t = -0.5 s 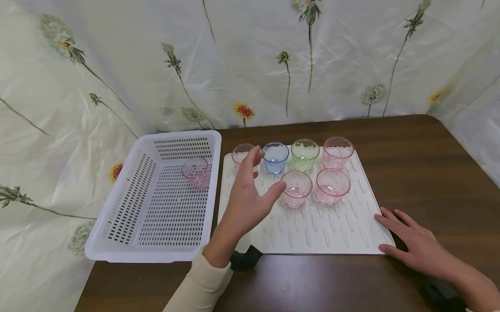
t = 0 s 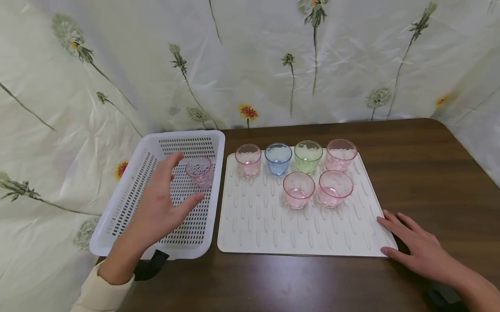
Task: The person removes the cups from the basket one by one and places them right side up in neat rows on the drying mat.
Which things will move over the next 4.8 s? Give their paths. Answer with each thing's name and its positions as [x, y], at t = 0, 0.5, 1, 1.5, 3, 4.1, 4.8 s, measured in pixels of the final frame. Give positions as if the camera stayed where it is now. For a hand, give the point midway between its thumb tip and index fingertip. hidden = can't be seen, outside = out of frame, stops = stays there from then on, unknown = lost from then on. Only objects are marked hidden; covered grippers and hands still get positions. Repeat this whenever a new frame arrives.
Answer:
clear pink cup: [200, 172] [200, 172] [200, 172] [200, 172] [203, 160] [200, 127] [232, 134]
left hand: [205, 173] [191, 179] [191, 167] [199, 172] [216, 159] [213, 122] [242, 131]

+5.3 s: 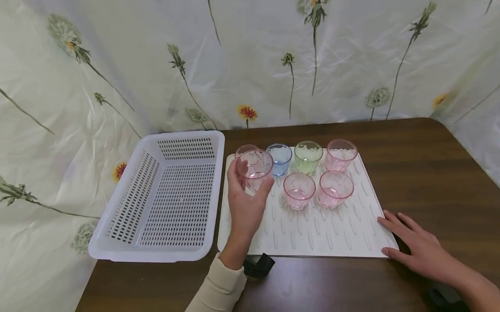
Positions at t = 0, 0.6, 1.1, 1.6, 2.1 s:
clear pink cup: [255, 170] [259, 180] [262, 185] [264, 188] [264, 190]
left hand: [264, 165] [266, 175] [269, 182] [270, 186] [271, 187]

